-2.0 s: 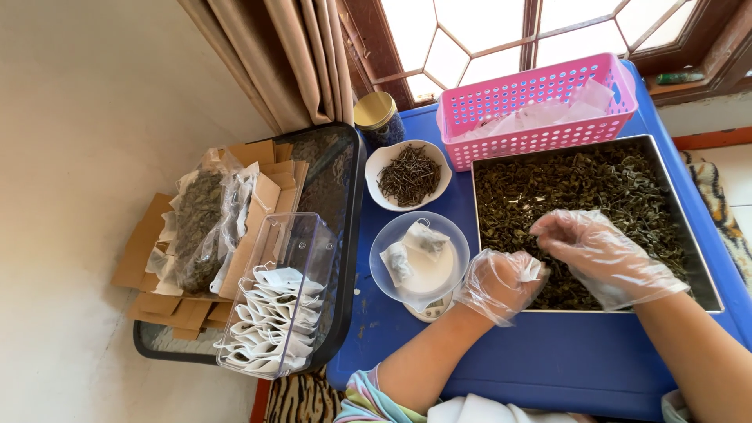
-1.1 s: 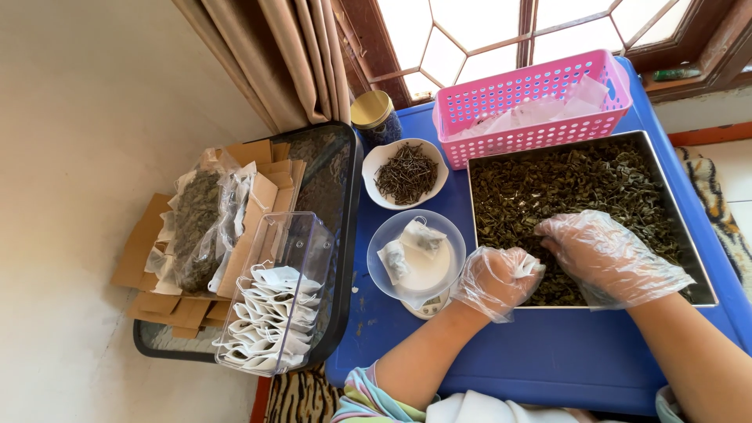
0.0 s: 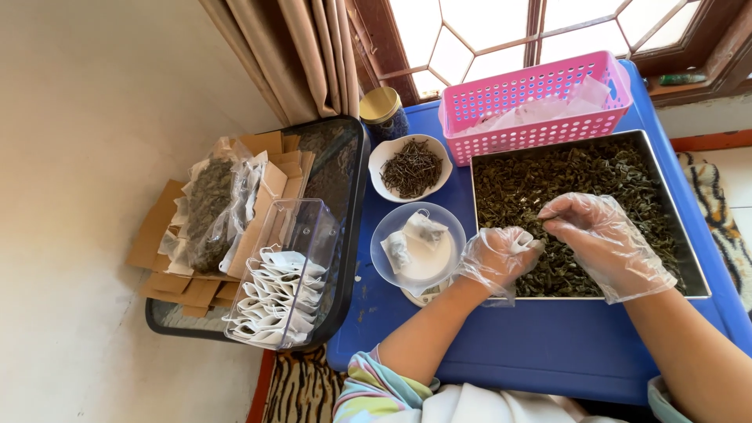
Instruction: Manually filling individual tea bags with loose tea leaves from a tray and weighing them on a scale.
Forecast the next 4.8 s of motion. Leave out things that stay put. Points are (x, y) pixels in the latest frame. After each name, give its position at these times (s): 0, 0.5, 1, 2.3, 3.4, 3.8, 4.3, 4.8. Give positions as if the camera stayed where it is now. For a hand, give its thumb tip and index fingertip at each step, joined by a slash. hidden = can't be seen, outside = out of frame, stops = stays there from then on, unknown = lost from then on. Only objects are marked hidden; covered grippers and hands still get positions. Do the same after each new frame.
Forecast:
white paper tea bag: (521, 243) (521, 242) (515, 246) (512, 246) (510, 238) stops
left hand: (545, 240)/(520, 261) (541, 244)/(523, 258) (534, 248)/(517, 260) (537, 253)/(522, 250) (531, 251)/(520, 244) (524, 239)/(516, 240) (523, 239)/(515, 241) (526, 241)/(508, 251)
right hand: (547, 224)/(542, 220) (537, 232)/(537, 223) (532, 230)/(523, 228) (529, 233)/(516, 230) (525, 231)/(521, 235) (514, 260)/(521, 245) (518, 256)/(529, 247) (536, 221)/(534, 212)

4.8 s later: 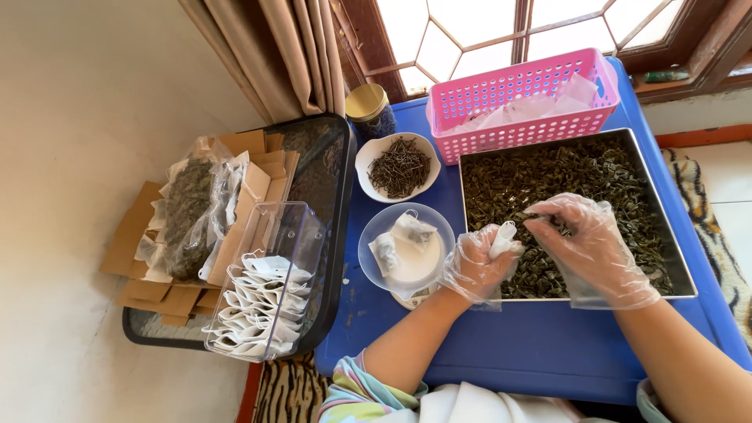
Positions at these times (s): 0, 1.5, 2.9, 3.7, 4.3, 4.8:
white paper tea bag: (503, 240) (504, 242) (472, 238) (509, 253) stops
left hand: (519, 244)/(501, 254) (524, 245)/(493, 254) (487, 248)/(498, 232) (523, 253)/(510, 258) stops
right hand: (529, 223)/(527, 214) (531, 232)/(521, 224) (492, 279)/(502, 248) (528, 239)/(516, 233) (525, 246)/(521, 229) (530, 242)/(517, 223)

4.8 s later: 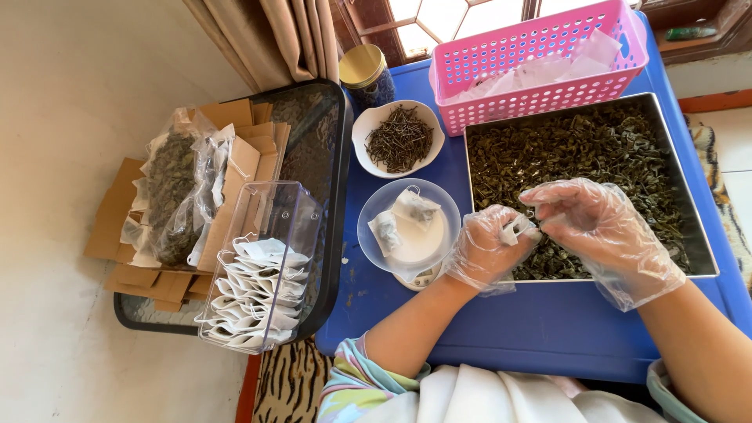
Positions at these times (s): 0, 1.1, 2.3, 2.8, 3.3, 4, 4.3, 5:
left hand: (534, 229)/(517, 236) (533, 231)/(526, 222) (527, 221)/(516, 217) (531, 218)/(514, 233) (532, 225)/(518, 218) (532, 223)/(523, 223) (533, 225)/(524, 216) (528, 224)/(523, 208)
right hand: (547, 223)/(533, 202) (543, 224)/(524, 230) (527, 222)/(522, 211) (543, 213)/(532, 206) (542, 213)/(540, 207) (562, 209)/(531, 210) (562, 213)/(519, 215) (545, 213)/(519, 215)

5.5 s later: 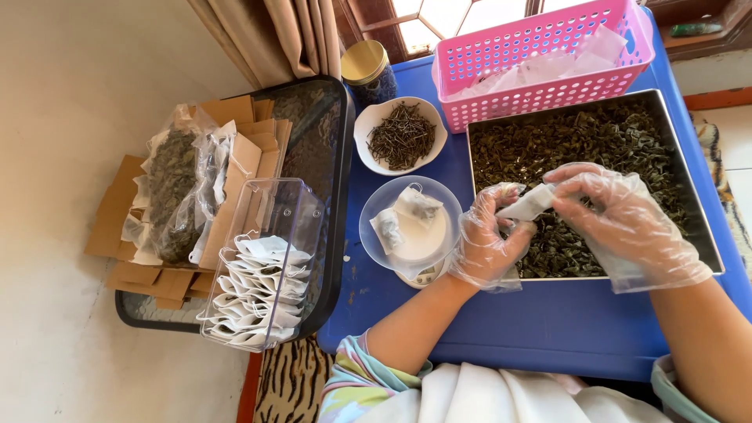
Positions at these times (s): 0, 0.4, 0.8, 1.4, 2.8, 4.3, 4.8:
white paper tea bag: (528, 204) (547, 186) (562, 199) (522, 231) (518, 230) (522, 216) (542, 209)
left hand: (526, 223)/(516, 191) (526, 222)/(516, 189) (526, 222)/(516, 189) (543, 237)/(539, 226) (534, 231)/(526, 218) (541, 229)/(523, 203) (533, 231)/(526, 203)
right hand: (556, 201)/(555, 200) (564, 192)/(566, 193) (575, 184)/(575, 183) (547, 221)/(534, 230) (543, 220)/(531, 208) (543, 211)/(535, 205) (570, 190)/(562, 187)

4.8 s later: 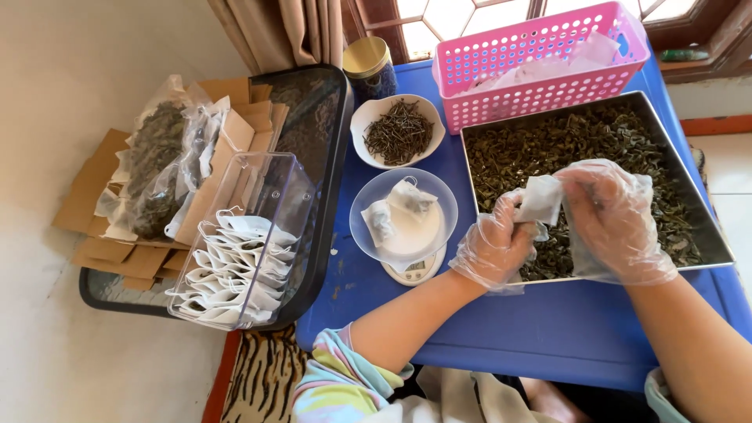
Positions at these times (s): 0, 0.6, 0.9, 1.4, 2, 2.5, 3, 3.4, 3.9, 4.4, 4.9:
white paper tea bag: (539, 201) (521, 229) (498, 230) (500, 240) (513, 234) (514, 234) (512, 229) (507, 232) (519, 239) (511, 241) (510, 242)
left hand: (529, 226)/(522, 197) (526, 257)/(516, 208) (516, 247)/(522, 234) (524, 252)/(526, 246) (532, 246)/(524, 240) (534, 246)/(527, 242) (530, 240)/(523, 235) (524, 241)/(519, 238) (534, 248)/(512, 254) (532, 248)/(496, 255) (530, 247)/(494, 252)
right hand: (569, 180)/(562, 176) (547, 213)/(535, 210) (529, 218)/(514, 210) (502, 265)/(502, 259) (555, 204)/(543, 199) (539, 233)/(517, 206) (544, 218)/(536, 206) (521, 256)/(535, 248) (561, 216)/(559, 209) (545, 224)/(535, 218) (537, 232)/(533, 221)

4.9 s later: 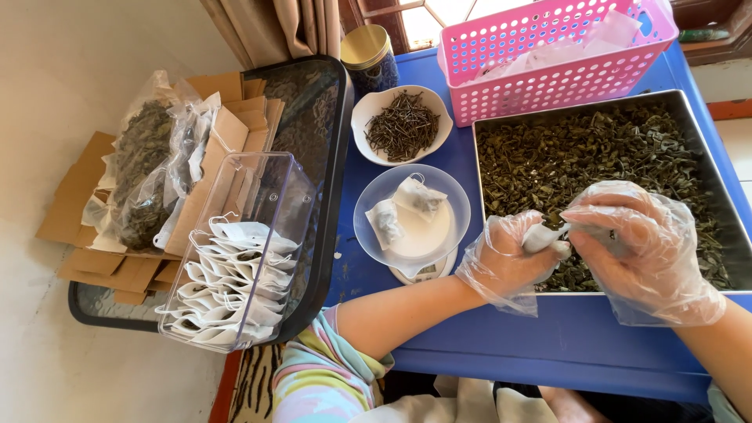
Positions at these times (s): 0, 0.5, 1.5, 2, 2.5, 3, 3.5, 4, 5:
white paper tea bag: (542, 239) (539, 238) (541, 237) (535, 233) (555, 212) (547, 214) (538, 217) stops
left hand: (565, 244)/(522, 251) (565, 243)/(520, 251) (563, 246)/(530, 252) (558, 246)/(548, 229) (545, 225)/(549, 214) (537, 220)/(541, 209) (536, 221)/(534, 215) stops
right hand: (574, 227)/(570, 215) (574, 222)/(581, 226) (571, 226)/(573, 214) (555, 230)/(551, 218) (579, 205)/(571, 199) (570, 210)/(575, 199) (559, 216)/(559, 210) (567, 212)/(565, 208) (562, 217)/(555, 211)

